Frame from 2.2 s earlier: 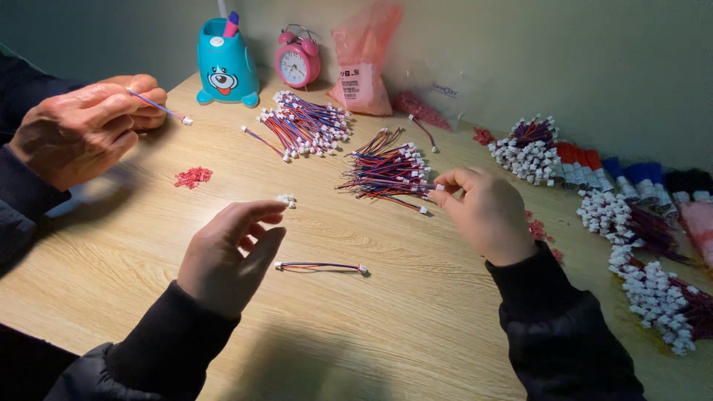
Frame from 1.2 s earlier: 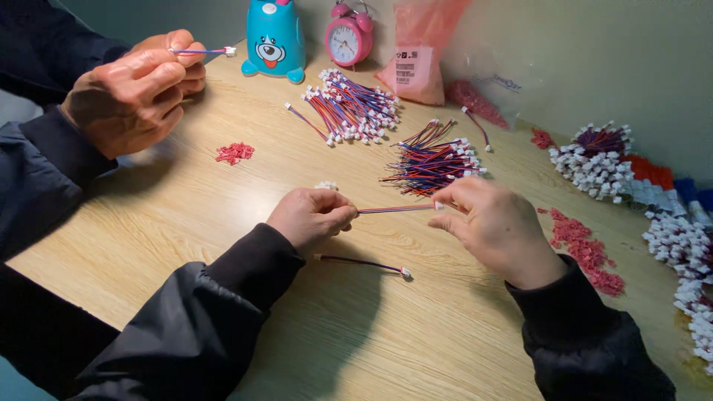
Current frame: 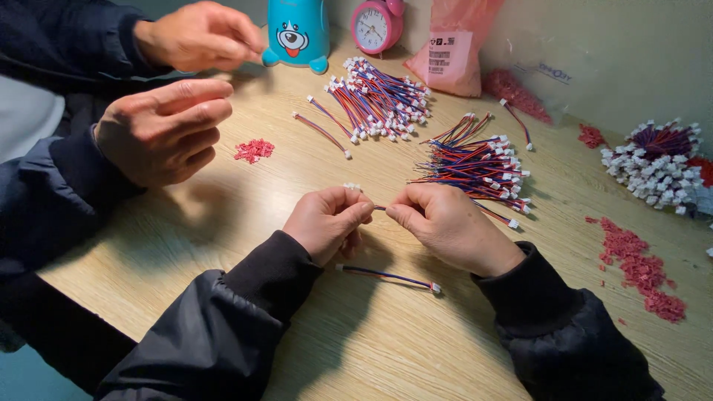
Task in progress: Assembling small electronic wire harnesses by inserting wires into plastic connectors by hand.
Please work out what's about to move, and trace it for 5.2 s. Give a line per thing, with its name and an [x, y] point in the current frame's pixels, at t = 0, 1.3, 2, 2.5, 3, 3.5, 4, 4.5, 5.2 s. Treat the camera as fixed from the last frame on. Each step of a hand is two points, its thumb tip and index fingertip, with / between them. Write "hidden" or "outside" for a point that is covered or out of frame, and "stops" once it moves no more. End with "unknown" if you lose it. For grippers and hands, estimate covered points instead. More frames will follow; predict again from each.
red and blue wire harness: [381, 207] [402, 206] [409, 205] [408, 203] [402, 217] [396, 221] stops
left hand: [370, 209]/[371, 213] [378, 241]/[374, 233] [358, 203]/[351, 201] [356, 197]/[350, 195] [383, 217]/[381, 206] [380, 219]/[385, 208] [381, 223]/[385, 210] [385, 228]/[388, 214] [384, 222]/[385, 210]
right hand: [392, 209]/[389, 214] [407, 207]/[407, 207] [416, 208]/[414, 207] [413, 209]/[412, 207] [406, 221]/[405, 222] [401, 228]/[401, 231] [404, 229]/[403, 232] [402, 230]/[407, 234] [401, 227]/[401, 232]

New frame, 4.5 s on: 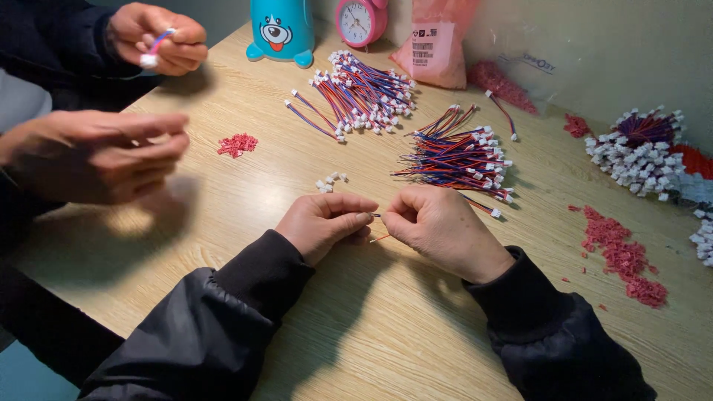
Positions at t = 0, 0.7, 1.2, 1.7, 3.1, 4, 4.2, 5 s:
red and blue wire harness: [381, 217] [376, 213] [372, 211] [377, 209] [376, 200] [377, 205] [373, 208] [272, 227]
small white plastic connector: [371, 215] [370, 210] [367, 209] [369, 210] [363, 201] [365, 203] [356, 203] hidden
left hand: [369, 219]/[373, 206] [369, 213]/[370, 203] [365, 210]/[367, 199] [366, 211]/[367, 202] [359, 201]/[362, 195] [362, 204]/[363, 196] [353, 206]/[355, 196] [322, 220]/[332, 187]
right hand: [384, 220]/[390, 225] [384, 218]/[383, 223] [380, 213]/[378, 215] [379, 211]/[378, 211] [378, 206]/[383, 209] [372, 205]/[378, 212] [369, 211]/[370, 211] [496, 228]/[492, 217]

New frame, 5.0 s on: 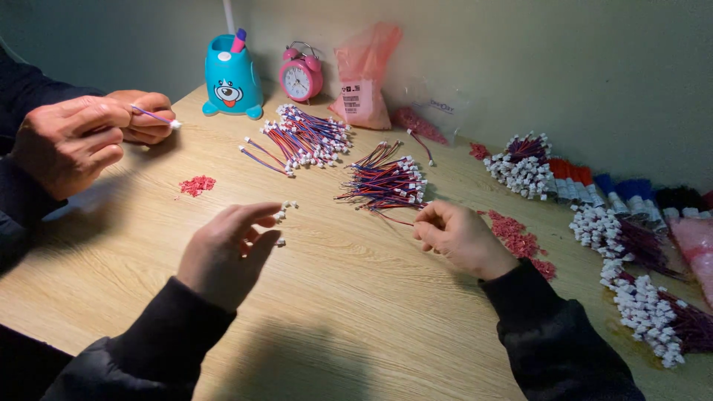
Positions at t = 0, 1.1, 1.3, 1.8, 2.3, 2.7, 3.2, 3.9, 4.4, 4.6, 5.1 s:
red and blue wire harness: [397, 219] [366, 232] [336, 229] [323, 215] [324, 210] [318, 222] [330, 218] [322, 229] stops
left hand: [275, 234]/[281, 206] [331, 241]/[333, 242] [326, 231]/[327, 231] [313, 219]/[314, 218] [313, 214]/[313, 217] [287, 208]/[291, 208] [298, 206]/[296, 205] [306, 229]/[308, 221] [310, 233]/[315, 225] stops
right hand: [418, 229]/[416, 222] [402, 209]/[400, 194] [341, 225]/[334, 223] [333, 217]/[334, 224] [333, 213]/[332, 218] [323, 223]/[322, 228] [334, 220]/[335, 223] [326, 231]/[327, 234] [325, 234]/[326, 238] stops

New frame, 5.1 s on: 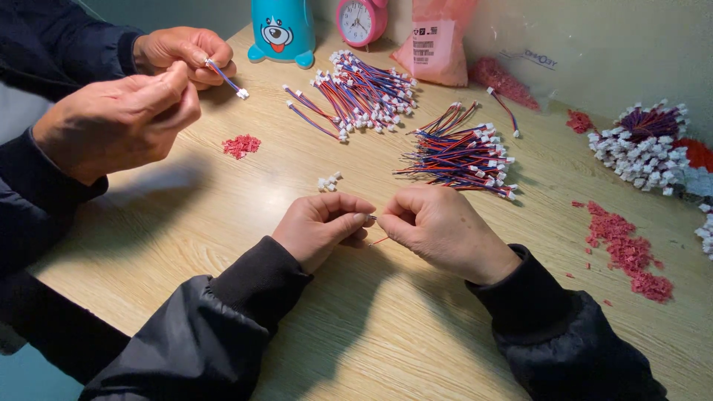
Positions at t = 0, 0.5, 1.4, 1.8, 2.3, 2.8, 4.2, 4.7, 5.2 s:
red and blue wire harness: [378, 221] [377, 217] [374, 214] [379, 206] [380, 209] [377, 209] [374, 205] [373, 205] [364, 208]
small white plastic connector: [370, 217] [370, 214] [369, 209] [361, 204] [364, 207] [365, 208] [363, 206] [363, 206] [357, 206]
left hand: [367, 218]/[371, 207] [367, 215]/[369, 204] [364, 211]/[368, 201] [359, 206]/[363, 198] stops
right hand: [382, 224]/[390, 230] [383, 220]/[385, 222] [381, 213]/[376, 216] [375, 217]/[375, 219] [384, 215]/[393, 218] [382, 214]/[393, 217] [376, 206]/[386, 213] [377, 205]/[387, 213] [362, 208]/[370, 215]

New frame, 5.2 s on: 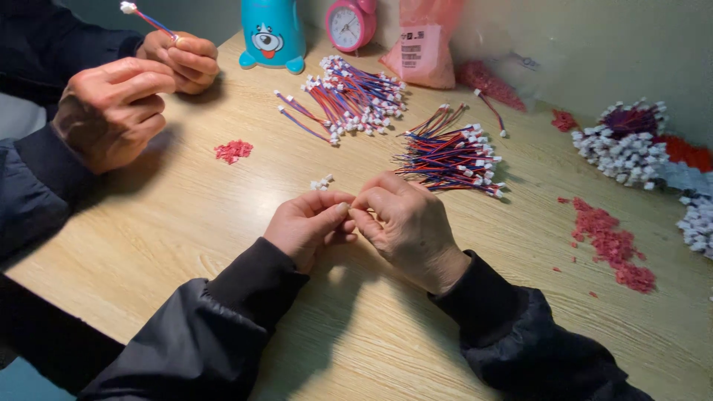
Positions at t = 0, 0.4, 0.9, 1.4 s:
red and blue wire harness: [355, 208] [247, 179] [249, 189] [249, 189]
red and blue wire harness: hidden [468, 187] [482, 185] [457, 241]
small white plastic connector: [350, 207] [197, 185] hidden hidden
left hand: [350, 207]/[353, 200] [198, 186]/[200, 179] [269, 208]/[268, 180] [445, 240]/[449, 238]
right hand: [354, 208]/[362, 215] [499, 198]/[500, 192] [511, 196]/[517, 189] [456, 256]/[455, 254]

